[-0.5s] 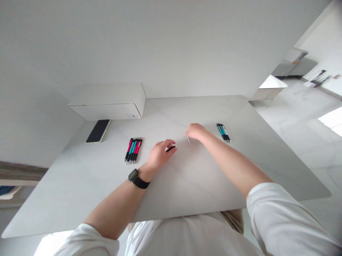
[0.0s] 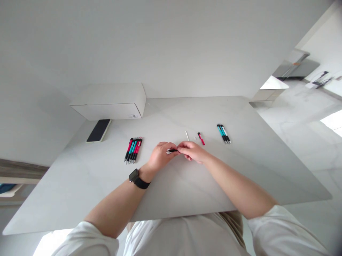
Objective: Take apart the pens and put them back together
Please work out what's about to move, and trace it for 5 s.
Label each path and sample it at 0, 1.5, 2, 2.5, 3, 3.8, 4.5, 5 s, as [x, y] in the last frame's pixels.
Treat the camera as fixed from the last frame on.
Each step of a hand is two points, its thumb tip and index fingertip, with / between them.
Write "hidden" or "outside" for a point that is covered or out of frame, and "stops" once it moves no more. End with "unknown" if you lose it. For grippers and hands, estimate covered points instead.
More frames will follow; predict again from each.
black pen grip section: [173, 151] [170, 138] [169, 138] [170, 139] [172, 141] [179, 146] stops
silver pen tip: [168, 151] [164, 140] [164, 140] [164, 140] [166, 142] [174, 145] stops
left hand: [179, 153]/[177, 151] [168, 141]/[167, 139] [167, 140]/[166, 138] [168, 140]/[167, 139] [170, 143]/[169, 140] [176, 147]/[176, 145] [173, 145]/[173, 150] [173, 145]/[174, 146]
right hand: [177, 150]/[177, 151] [192, 135]/[191, 135] [184, 139]/[182, 139] [182, 142]/[181, 139] [179, 141]/[178, 138] [182, 144]/[182, 151] [181, 144]/[180, 151] [180, 148]/[180, 149]

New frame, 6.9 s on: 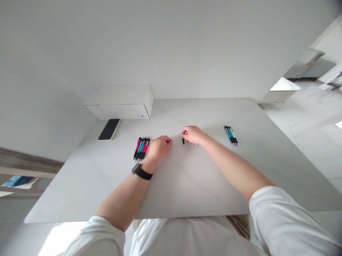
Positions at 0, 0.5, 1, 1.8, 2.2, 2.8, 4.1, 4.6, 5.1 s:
left hand: [171, 143]/[172, 143] [171, 143]/[171, 143] [172, 142]/[171, 144] [176, 143]/[173, 144] [176, 144]/[176, 143] [188, 165]/[190, 165] [182, 152]/[184, 147] [175, 142]/[175, 141] [171, 140]/[172, 139]
right hand: [182, 137]/[183, 137] [181, 137]/[182, 137] [183, 134]/[184, 135] [190, 162]/[191, 163] [190, 160]/[190, 162] [200, 165]/[197, 169] [197, 164]/[194, 168] [193, 141]/[190, 140] [182, 138]/[180, 139]

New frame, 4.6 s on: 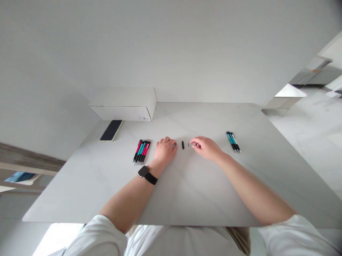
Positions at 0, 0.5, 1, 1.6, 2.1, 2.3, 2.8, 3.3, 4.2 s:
black pen grip section: [183, 145] [180, 144] [189, 146] [187, 149] stops
left hand: [176, 146]/[176, 145] [172, 144]/[174, 143] [179, 148]/[181, 147] [181, 150]/[181, 148] stops
right hand: [194, 147]/[191, 145] [184, 143]/[181, 143] [193, 148]/[191, 145] [194, 151]/[190, 148] [194, 151]/[190, 149] [194, 151]/[190, 149] [192, 151]/[192, 152] [193, 151]/[191, 150] [192, 153]/[191, 148]

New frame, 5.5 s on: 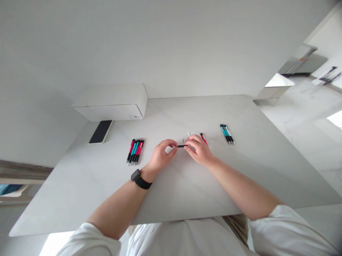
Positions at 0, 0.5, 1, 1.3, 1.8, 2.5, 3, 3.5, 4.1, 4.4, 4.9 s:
black pen grip section: [181, 146] [175, 142] [175, 141] [175, 141] [177, 142] [177, 143] [177, 144] stops
silver pen tip: [176, 146] [169, 144] [170, 143] hidden hidden hidden hidden hidden hidden hidden hidden
white ink refill: [189, 134] [189, 134] [189, 134] [189, 134] [189, 134] [189, 134] [189, 134] [184, 146] [188, 135] [188, 134] [187, 137]
right hand: [186, 148]/[184, 146] [188, 139]/[187, 138] [186, 142]/[185, 141] [185, 138]/[185, 138] [185, 139]/[184, 139] [183, 142]/[182, 140] [195, 131]/[192, 128] [193, 147]/[187, 141] [187, 140]/[185, 139] [185, 138]/[184, 137] [184, 140]/[182, 141]

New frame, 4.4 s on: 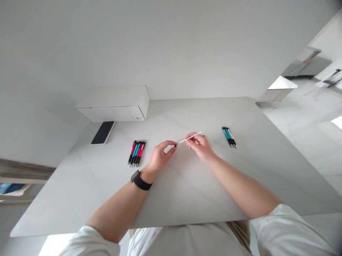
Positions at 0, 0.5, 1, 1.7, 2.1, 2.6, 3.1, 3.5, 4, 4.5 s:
white ink refill: [190, 137] [189, 140] [189, 141] [185, 140] [185, 140] [185, 141] [184, 139] [185, 139] [184, 139] [186, 144]
right hand: [187, 140]/[186, 140] [186, 143]/[184, 143] [186, 144]/[182, 143] [188, 141]/[187, 139] [189, 140]/[188, 141] [190, 139]/[188, 140] [201, 130]/[199, 130] [201, 141]/[199, 139] [199, 141]/[197, 142] [204, 132]/[203, 130]

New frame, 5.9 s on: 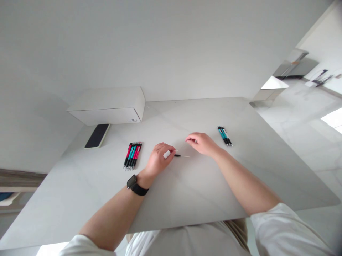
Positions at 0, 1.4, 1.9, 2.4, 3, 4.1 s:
black pen grip section: [177, 156] [177, 156] [177, 156] [177, 156] [177, 154] [174, 147]
silver pen tip: [173, 155] [173, 155] [173, 155] hidden hidden [169, 148]
white ink refill: [185, 156] [185, 156] [185, 156] [185, 156] [185, 157] [179, 147]
red pen barrel: hidden [180, 146] [178, 146] [180, 149] [194, 137] [185, 147]
small white plastic pen part: [185, 141] [173, 146] hidden hidden hidden hidden
right hand: [188, 142]/[186, 143] [186, 147]/[182, 146] [184, 148]/[180, 147] [185, 152]/[182, 152] [195, 140]/[193, 139] [190, 147]/[187, 146]

